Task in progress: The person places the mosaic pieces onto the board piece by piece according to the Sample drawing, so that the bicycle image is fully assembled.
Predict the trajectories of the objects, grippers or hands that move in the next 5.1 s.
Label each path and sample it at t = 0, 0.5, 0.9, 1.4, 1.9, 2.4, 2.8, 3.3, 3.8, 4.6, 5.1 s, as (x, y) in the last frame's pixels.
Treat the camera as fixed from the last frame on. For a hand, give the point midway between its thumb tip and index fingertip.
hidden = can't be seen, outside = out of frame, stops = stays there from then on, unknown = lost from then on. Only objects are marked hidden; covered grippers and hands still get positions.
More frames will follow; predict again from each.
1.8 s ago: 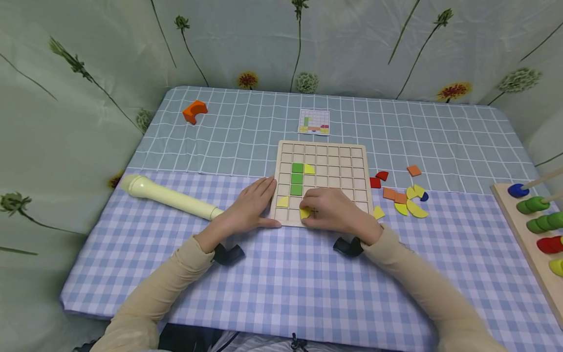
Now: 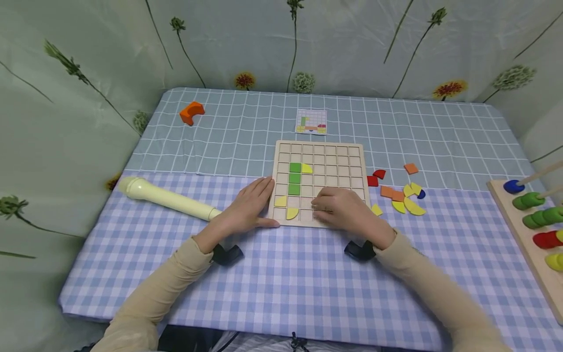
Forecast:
yellow quarter-circle mosaic piece: (376, 209) (376, 210) (376, 211) (375, 212) (379, 210) (370, 203) (343, 201) (319, 199) (304, 199) (293, 201) (292, 201)
right hand: (311, 211) (349, 208) (369, 210) (373, 212) (379, 214) (369, 206) (342, 204) (315, 201) (300, 203) (292, 202) (289, 202)

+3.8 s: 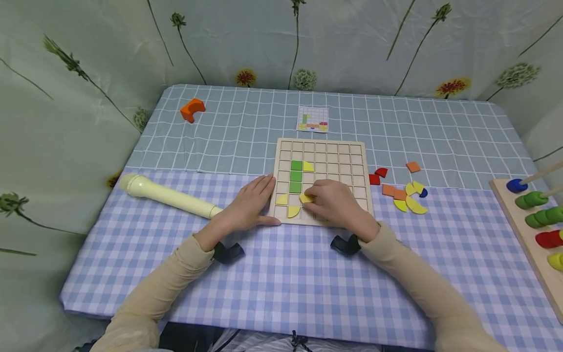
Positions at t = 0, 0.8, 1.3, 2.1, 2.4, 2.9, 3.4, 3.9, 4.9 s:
yellow quarter-circle mosaic piece: (305, 198) (294, 199) stops
yellow quarter-circle mosaic piece: (400, 205) (400, 205) (400, 205) (400, 205) (400, 205) (400, 205) (400, 204) (394, 203) (383, 199)
right hand: (301, 201) (293, 200) (291, 200) (335, 200) (363, 201) (397, 205) (403, 209) (395, 207) (382, 203)

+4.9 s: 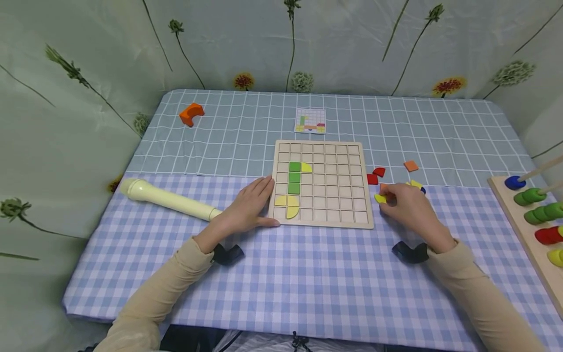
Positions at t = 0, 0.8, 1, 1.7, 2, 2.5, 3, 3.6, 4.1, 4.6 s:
yellow quarter-circle mosaic piece: (381, 198) (358, 202) (341, 203) (297, 209) (285, 210) stops
right hand: (381, 202) (359, 204) (341, 206) (296, 211) (283, 212) (276, 213) (278, 213) (276, 209) (288, 203) (326, 195)

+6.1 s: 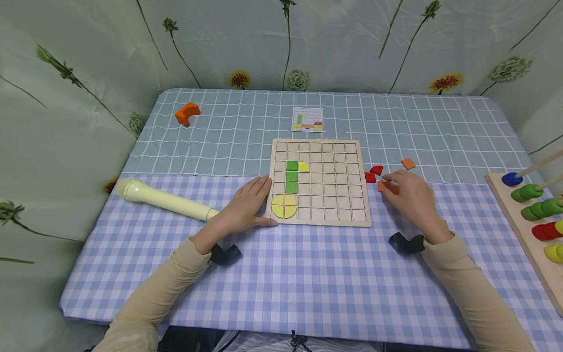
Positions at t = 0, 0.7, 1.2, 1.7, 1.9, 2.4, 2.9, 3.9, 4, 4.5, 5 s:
orange square mosaic piece: (384, 187) (381, 187) (366, 190) (344, 193) (334, 194) (318, 197) (309, 200) (304, 200) stops
right hand: (383, 183) (382, 186) (366, 190) (342, 193) (331, 195) (313, 198) (304, 201) (303, 198) (308, 197) (332, 196) (360, 192)

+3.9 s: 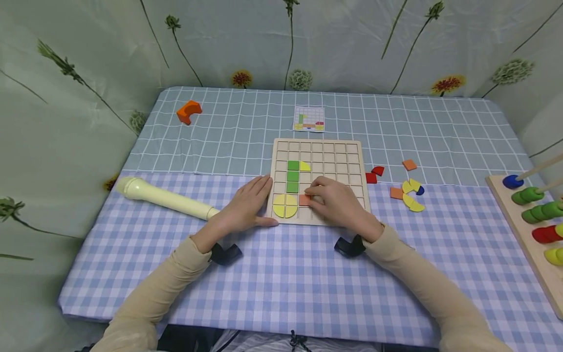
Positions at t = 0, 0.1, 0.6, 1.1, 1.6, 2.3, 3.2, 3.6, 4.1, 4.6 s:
orange square mosaic piece: (397, 194) (397, 194) (397, 194) (397, 194) (397, 194) (397, 192) (388, 193) (373, 194) (350, 197) (330, 199)
right hand: (304, 198) (308, 197) (333, 197) (361, 193) (386, 192) (394, 193) (389, 193) (372, 194) (348, 197) (326, 200)

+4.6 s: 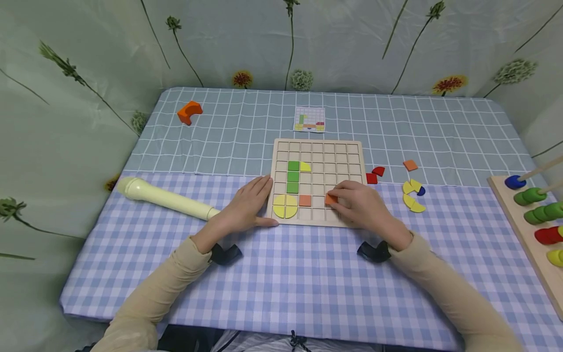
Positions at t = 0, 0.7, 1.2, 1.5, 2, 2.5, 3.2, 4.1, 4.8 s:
orange square mosaic piece: (331, 199) (322, 201) stops
right hand: (327, 201) (318, 202) (316, 202) (314, 201) (322, 197) (362, 182) (406, 166) (411, 165) (409, 171)

